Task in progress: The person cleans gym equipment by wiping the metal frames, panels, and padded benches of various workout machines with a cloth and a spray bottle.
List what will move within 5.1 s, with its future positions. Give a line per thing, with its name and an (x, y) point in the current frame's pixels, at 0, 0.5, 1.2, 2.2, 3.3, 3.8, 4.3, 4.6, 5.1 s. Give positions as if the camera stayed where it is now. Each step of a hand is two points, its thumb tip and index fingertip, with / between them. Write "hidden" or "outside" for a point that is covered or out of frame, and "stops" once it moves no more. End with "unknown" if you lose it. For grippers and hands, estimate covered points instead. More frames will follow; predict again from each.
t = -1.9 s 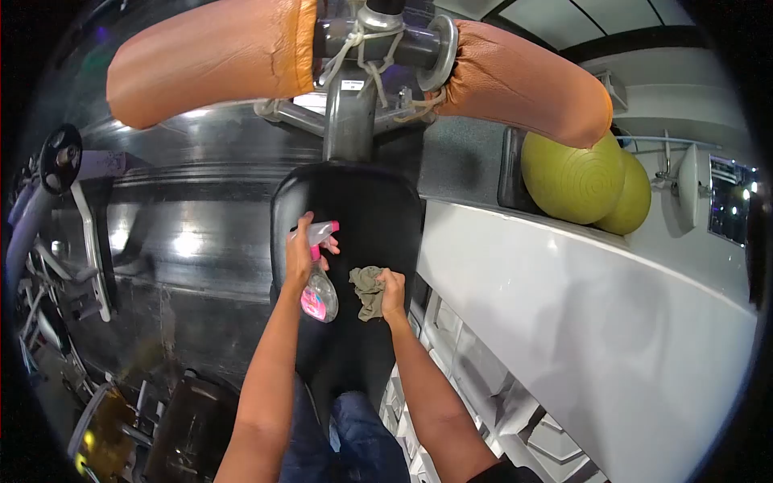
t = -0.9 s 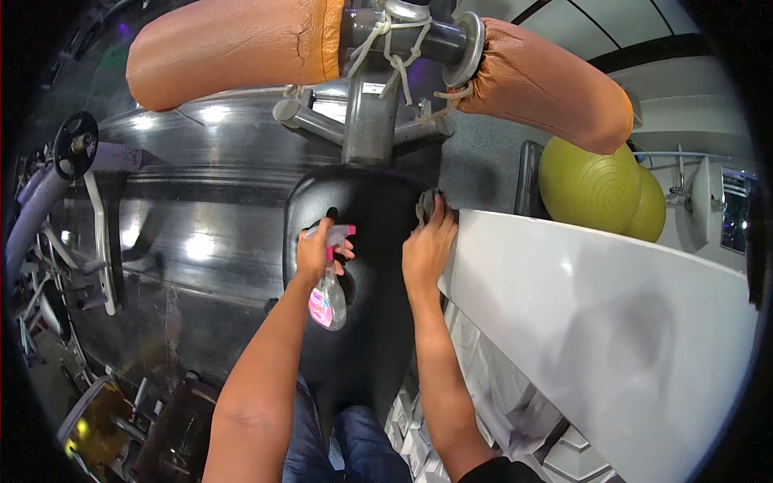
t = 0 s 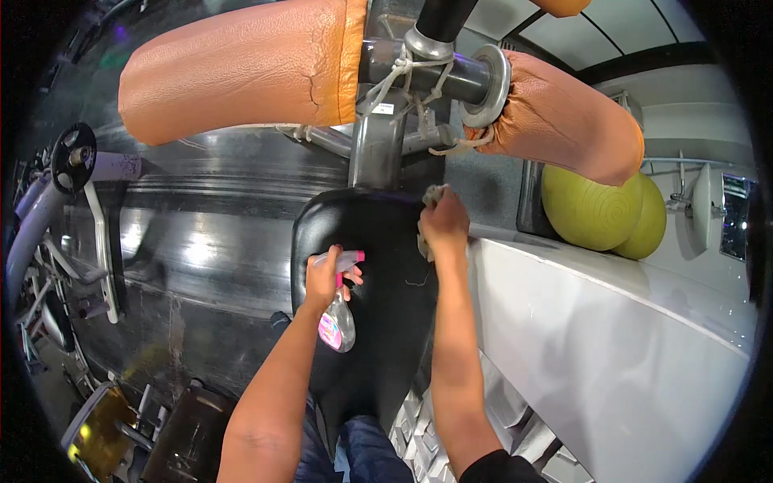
clear spray bottle with pink label: (338, 309) (337, 309) (337, 308) (338, 309) (340, 309) (329, 332) (329, 336) stops
gray-green cleaning cloth: (430, 215) (417, 222) (425, 241) (343, 182) (378, 216) (319, 210) (286, 227) (310, 244) (287, 256)
left hand: (337, 242)/(355, 259) (338, 242)/(355, 259) (337, 242)/(355, 259) (338, 241)/(354, 257) (342, 241)/(358, 256) (318, 266)/(343, 278) (319, 279)/(337, 292) stops
right hand: (431, 199)/(440, 188) (411, 229)/(420, 202) (419, 248)/(424, 224) (340, 186)/(348, 169) (369, 223)/(371, 199) (318, 214)/(312, 197) (285, 233)/(286, 218) (321, 250)/(303, 237) (295, 258)/(282, 246)

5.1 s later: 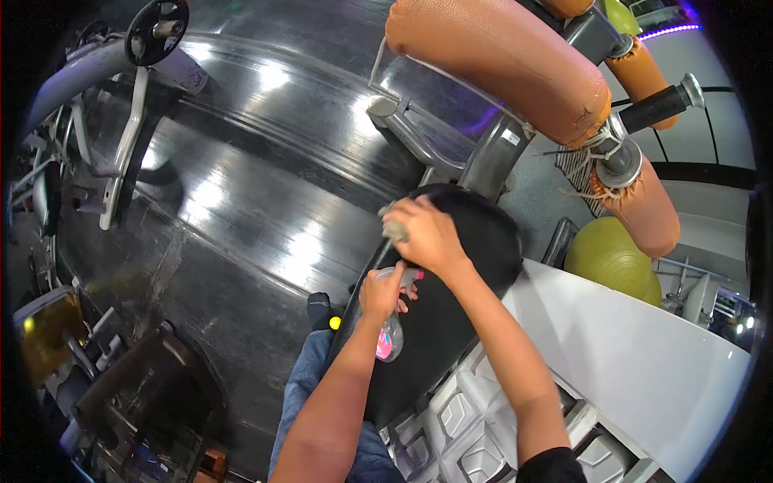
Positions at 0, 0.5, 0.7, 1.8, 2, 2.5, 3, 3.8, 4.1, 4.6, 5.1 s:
clear spray bottle with pink label: (390, 324) (389, 325) (388, 324) (389, 322) (389, 322) (388, 321) (388, 320) (420, 318) (405, 314) stops
gray-green cleaning cloth: (394, 226) (375, 242) (392, 247) (445, 240) (430, 266) (442, 278) (482, 265) (464, 317) (460, 319) (462, 266) (496, 262)
left hand: (403, 257)/(411, 279) (401, 260)/(409, 277) (398, 260)/(405, 276) (401, 259)/(411, 276) (400, 258)/(411, 275) (400, 257)/(408, 272) (402, 256)/(408, 270) (447, 264)/(439, 277) (432, 251)/(434, 268) stops
right hand: (400, 232)/(393, 214) (384, 240)/(378, 231) (400, 255)/(387, 239) (442, 247)/(443, 226) (431, 271)/(429, 250) (439, 281)/(445, 263) (476, 264)/(488, 247) (471, 309)/(466, 298) (465, 310)/(468, 296) (462, 273)/(467, 254) (495, 264)/(506, 243)

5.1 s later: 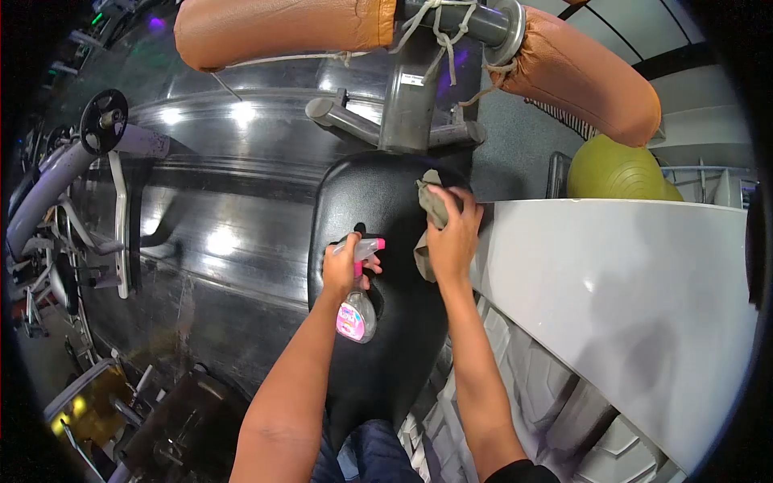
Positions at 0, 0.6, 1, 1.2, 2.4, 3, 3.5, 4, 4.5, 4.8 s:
clear spray bottle with pink label: (356, 298) (356, 298) (357, 298) (357, 297) (360, 296) (358, 297) (358, 297) (350, 356) stops
gray-green cleaning cloth: (431, 215) (447, 220) (447, 269) (451, 240) (447, 272) (443, 303) (444, 315) (431, 291) (436, 301) (389, 298)
left hand: (357, 230)/(374, 245) (357, 230)/(372, 248) (357, 230)/(373, 246) (356, 230)/(371, 248) (355, 229)/(374, 249) (355, 230)/(374, 244) (357, 228)/(373, 243) (342, 298)/(361, 310) (345, 302)/(361, 314) (345, 303)/(361, 314)
right hand: (434, 218)/(433, 190) (452, 222)/(460, 192) (443, 270)/(463, 253) (459, 232)/(477, 220) (450, 275)/(472, 262) (451, 293)/(464, 291) (450, 310)/(464, 303) (429, 297)/(441, 277) (430, 304)/(442, 286) (388, 306)/(395, 285)

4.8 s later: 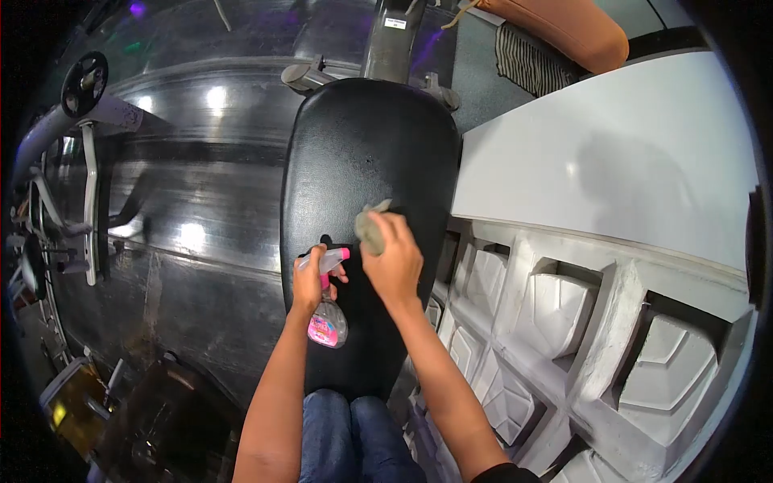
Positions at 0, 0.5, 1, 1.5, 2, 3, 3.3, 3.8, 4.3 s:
clear spray bottle with pink label: (326, 307) (324, 306) (325, 304) (290, 256) (268, 268) (272, 259) stops
gray-green cleaning cloth: (371, 227) (383, 194) (391, 243) (394, 238) (394, 240) (336, 203) (369, 188) (328, 198) (307, 215)
left hand: (321, 241)/(339, 256) (321, 242)/(342, 256) (323, 252)/(334, 262) (306, 220)/(299, 243) (276, 249)/(268, 246) (277, 243)/(273, 242) stops
right hand: (370, 238)/(378, 211) (376, 204)/(385, 180) (389, 228)/(386, 228) (396, 216)/(393, 226) (398, 218)/(392, 225) (342, 214)/(333, 186) (374, 193)/(362, 166) (338, 206)/(326, 179) (325, 221)/(301, 197)

